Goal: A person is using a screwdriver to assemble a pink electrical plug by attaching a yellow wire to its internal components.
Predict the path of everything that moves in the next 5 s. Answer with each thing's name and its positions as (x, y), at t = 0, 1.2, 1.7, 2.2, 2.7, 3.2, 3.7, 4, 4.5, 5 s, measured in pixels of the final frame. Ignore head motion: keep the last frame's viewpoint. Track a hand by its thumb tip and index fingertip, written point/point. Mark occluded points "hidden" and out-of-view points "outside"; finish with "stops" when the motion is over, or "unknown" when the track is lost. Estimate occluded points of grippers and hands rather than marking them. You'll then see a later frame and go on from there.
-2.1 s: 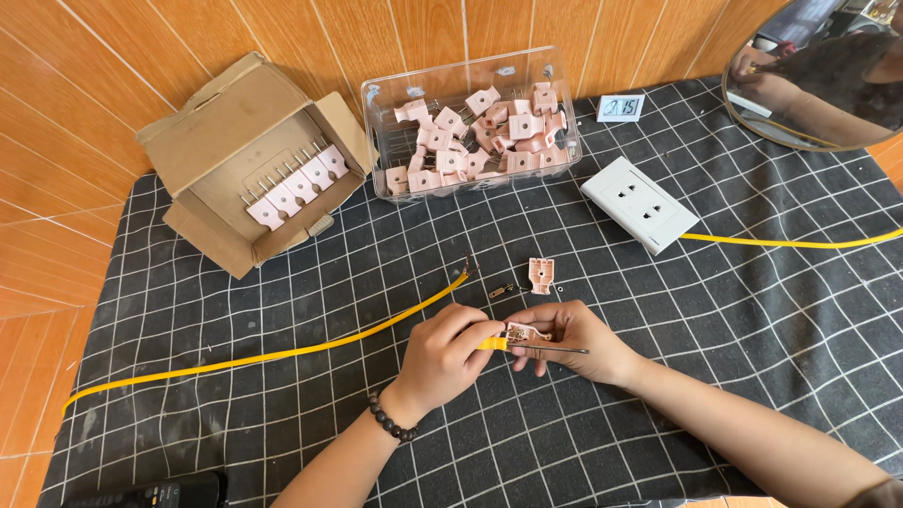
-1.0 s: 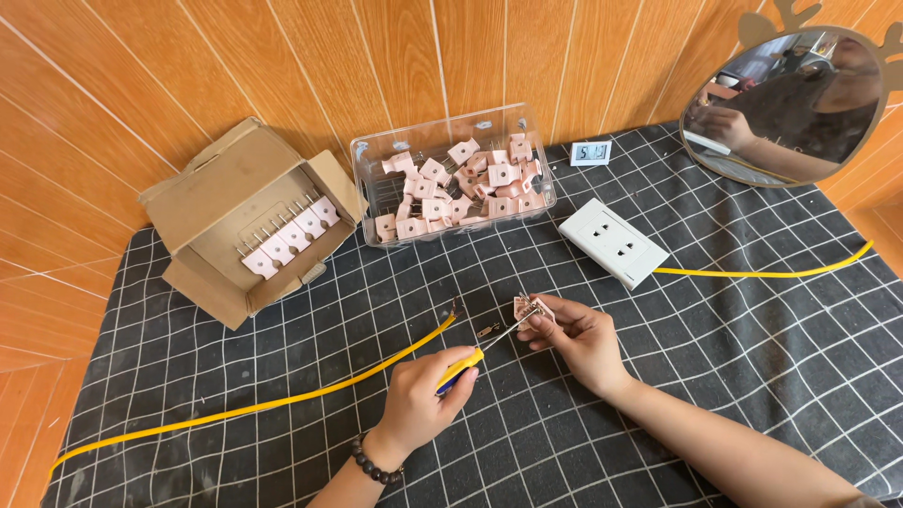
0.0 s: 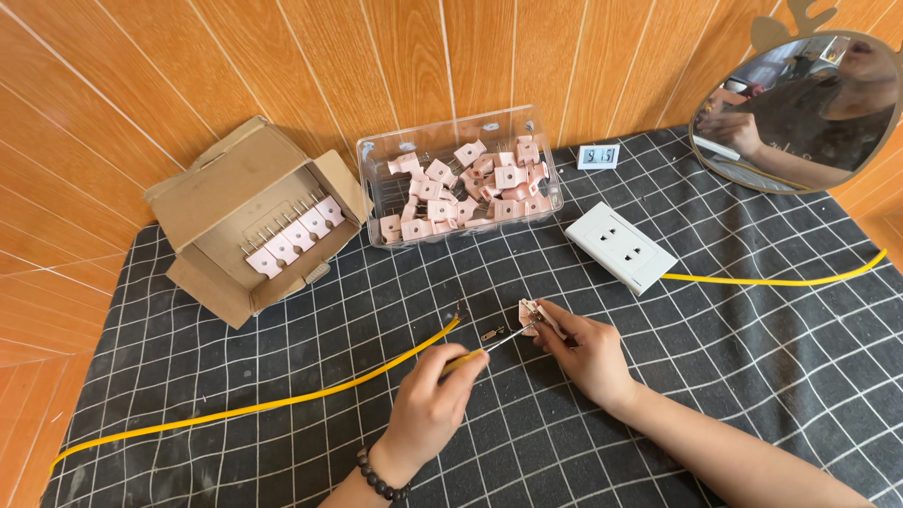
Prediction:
yellow-handled screwdriver: (473, 356) (474, 357) (471, 360) (487, 393) (477, 387) (447, 389) (445, 383) (443, 379) (441, 373) (464, 365)
pink plug body with prongs: (539, 316) (538, 317) (537, 318) (544, 314) (543, 316) (522, 341) (510, 367) (512, 372) (520, 348) (549, 315)
metal plug prong: (492, 334) (492, 334) (492, 334) (492, 339) (492, 343) (488, 363) (498, 368) (499, 368) (509, 338) hidden
left hand: (472, 368)/(482, 353) (476, 370)/(479, 354) (478, 367)/(479, 354) (497, 379)/(504, 349) (470, 373)/(493, 347) (475, 372)/(483, 357) (476, 370)/(497, 372) (479, 374)/(500, 377) (457, 359)/(477, 346) (478, 367)/(488, 361)
right hand: (541, 328)/(538, 302) (539, 333)/(538, 304) (538, 332)/(536, 305) (538, 319)/(534, 303) (543, 314)/(532, 311) (523, 342)/(507, 341) (504, 374)/(491, 360) (503, 380)/(491, 364) (515, 349)/(508, 344) (545, 319)/(547, 314)

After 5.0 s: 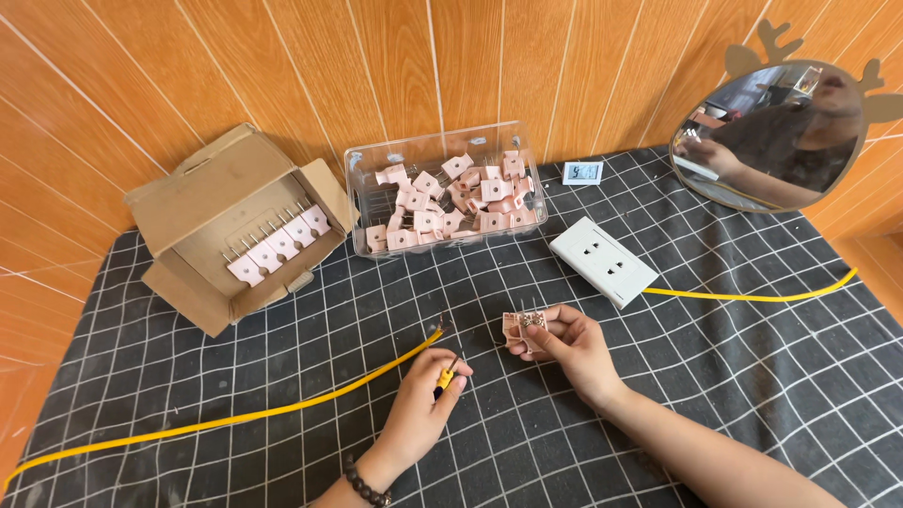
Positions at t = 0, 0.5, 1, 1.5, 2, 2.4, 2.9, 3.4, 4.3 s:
yellow-handled screwdriver: (447, 375) (461, 360) (464, 361) (461, 373) (452, 366) (455, 365) (456, 373) (456, 373) (455, 362)
pink plug body with prongs: (533, 326) (537, 320) (533, 324) (531, 329) (528, 331) (512, 350) (530, 333) stops
left hand: (462, 378)/(472, 372) (463, 383)/(461, 361) (468, 389)/(467, 369) (470, 391)/(467, 372) (449, 377)/(460, 364) (451, 377)/(454, 358) (459, 383)/(462, 366) (444, 375)/(459, 369) (449, 377)/(464, 366)
right hand: (529, 330)/(531, 325) (535, 324)/(537, 318) (530, 332)/(533, 323) (525, 336)/(529, 328) (524, 340)/(528, 330) (506, 365)/(509, 355) (525, 337)/(530, 336) stops

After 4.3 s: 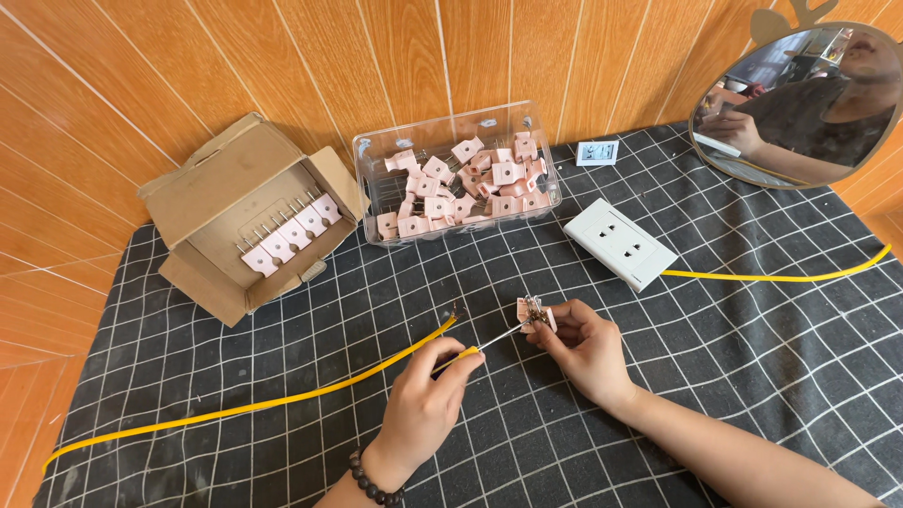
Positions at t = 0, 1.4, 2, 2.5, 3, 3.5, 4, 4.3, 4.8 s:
pink plug body with prongs: (542, 317) (543, 316) (543, 304) (541, 309) (520, 338) (529, 352) (526, 364) (525, 349) (507, 363)
pink plug cover half: (526, 310) (526, 310) (526, 310) (520, 329) (528, 349) (538, 375) (508, 370) (494, 365) (498, 369)
left hand: (463, 366)/(478, 355) (475, 363)/(480, 352) (461, 357)/(462, 350) (466, 364)/(468, 348) (490, 381)/(493, 365) (518, 402)/(516, 379) (514, 397)/(513, 389) (508, 394)/(493, 372) (505, 388)/(499, 375)
right hand: (537, 328)/(541, 319) (538, 324)/(539, 318) (542, 302)/(526, 296) (539, 307)/(536, 311) (518, 343)/(508, 333) (528, 355)/(523, 363) (531, 367)/(499, 361) (525, 356)/(501, 335) (519, 352)/(499, 348)

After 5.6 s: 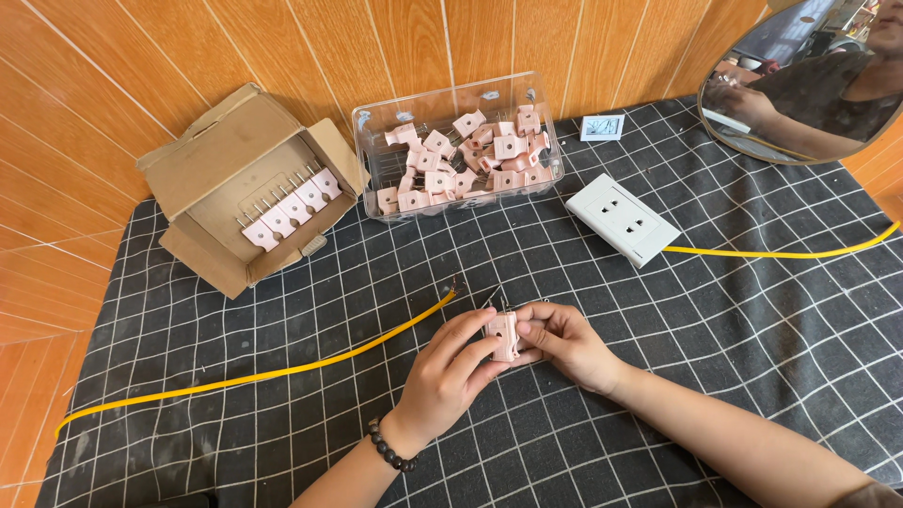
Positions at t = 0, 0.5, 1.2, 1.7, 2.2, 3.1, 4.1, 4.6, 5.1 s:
yellow-handled screwdriver: (463, 325) (463, 325) (463, 325) (463, 325) (463, 325) (463, 325) (463, 325) (467, 331) (460, 306)
pink plug body with prongs: (506, 337) (509, 326) (554, 273) (519, 301) (509, 321) (467, 313) (509, 342) (513, 318) (551, 271)
pink plug cover half: (499, 336) (503, 326) (554, 273) (519, 301) (505, 322) (467, 314) (509, 342) (513, 318) (551, 271)
left hand: (505, 358)/(497, 342) (509, 359)/(506, 338) (504, 317)/(506, 314) (505, 339)/(506, 330) (503, 338)/(505, 331) (467, 319)/(468, 297) (510, 348)/(512, 322) (481, 337)/(472, 316) (443, 311)/(453, 298)
right hand: (520, 326)/(506, 333) (508, 349)/(506, 328) (553, 276)/(543, 258) (520, 323)/(516, 296) (510, 345)/(506, 313) (547, 310)/(541, 288) (520, 328)/(510, 339) (521, 326)/(501, 312) (552, 287)/(544, 267)

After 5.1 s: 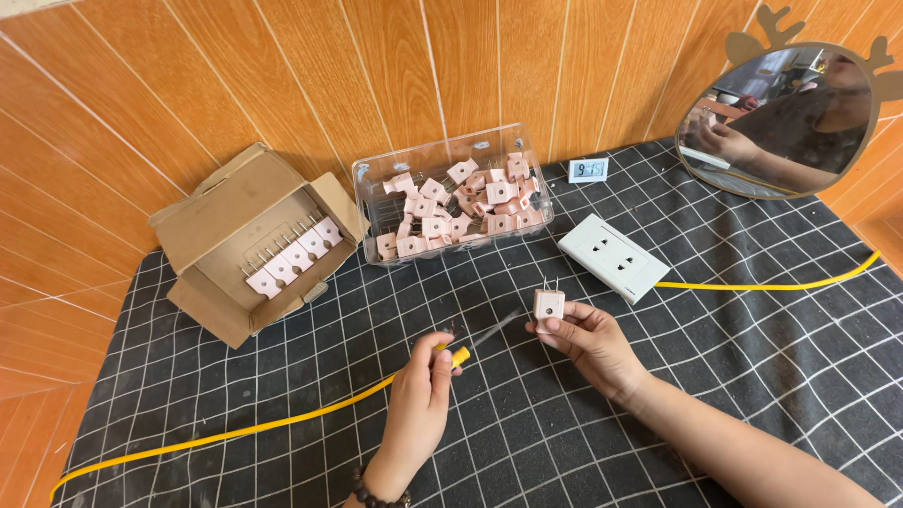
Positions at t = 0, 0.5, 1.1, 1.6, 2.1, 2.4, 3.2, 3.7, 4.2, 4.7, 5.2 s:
yellow-handled screwdriver: (460, 356) (481, 367) (483, 372) (483, 371) (474, 375) (479, 377) (476, 372) (482, 374) (477, 370) stops
pink plug body with prongs: (549, 310) (549, 314) (547, 316) (547, 319) (545, 325) (545, 324) (544, 325) (551, 321) (548, 328) stops
pink plug cover half: (549, 310) (547, 314) (543, 318) (543, 321) (540, 326) (541, 325) (540, 326) (547, 322) (545, 329) stops
left hand: (445, 354)/(454, 340) (492, 390)/(483, 364) (492, 391)/(479, 371) (486, 386)/(481, 354) (484, 379)/(478, 356) (484, 378)/(486, 361) (474, 379)/(470, 349) (483, 384)/(496, 372) (474, 377)/(479, 359) (463, 371)/(473, 354) (458, 365)/(474, 349)
right hand: (551, 326)/(542, 306) (548, 330)/(548, 316) (543, 339)/(552, 324) (543, 337)/(553, 326) (540, 342)/(550, 330) (542, 340)/(550, 328) (541, 338)/(549, 330) (545, 336)/(554, 326) (545, 341)/(553, 332) (546, 340)/(556, 329) (549, 343)/(563, 328)

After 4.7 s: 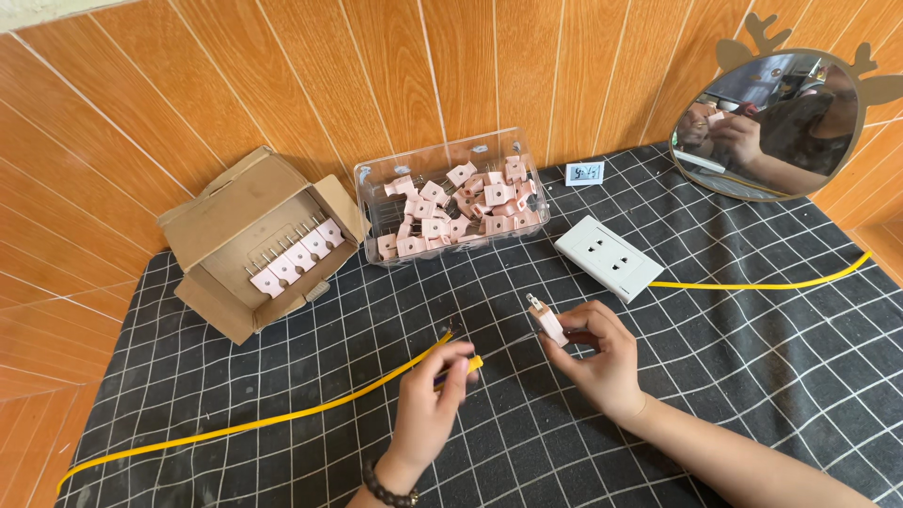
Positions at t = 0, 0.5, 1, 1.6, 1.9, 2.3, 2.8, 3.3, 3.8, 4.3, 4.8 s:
yellow-handled screwdriver: (473, 364) (475, 368) (480, 375) (479, 383) (481, 383) (473, 369) (478, 382) stops
pink plug body with prongs: (549, 325) (552, 326) (557, 325) (555, 331) (553, 332) (543, 322) (517, 363) (303, 281) (284, 289) (266, 295) (249, 302)
pink plug cover half: (546, 326) (550, 327) (554, 327) (552, 332) (550, 334) (540, 323) (517, 363) (303, 281) (284, 289) (266, 295) (249, 302)
left hand: (463, 367)/(473, 350) (459, 360)/(474, 345) (463, 363)/(495, 362) (468, 367)/(506, 385) (489, 395)/(488, 369) (483, 374)/(483, 359) (505, 385)/(494, 347) (305, 293)/(303, 271) (251, 288)/(256, 297) (246, 277)/(255, 278) (371, 230)/(378, 243)
right hand: (544, 337)/(554, 325) (547, 339)/(561, 325) (549, 343)/(570, 327) (550, 349)/(571, 335) (548, 351)/(561, 336) (544, 336)/(551, 324) (521, 381)/(516, 354) (511, 395)/(502, 376) (514, 396)/(506, 391) stops

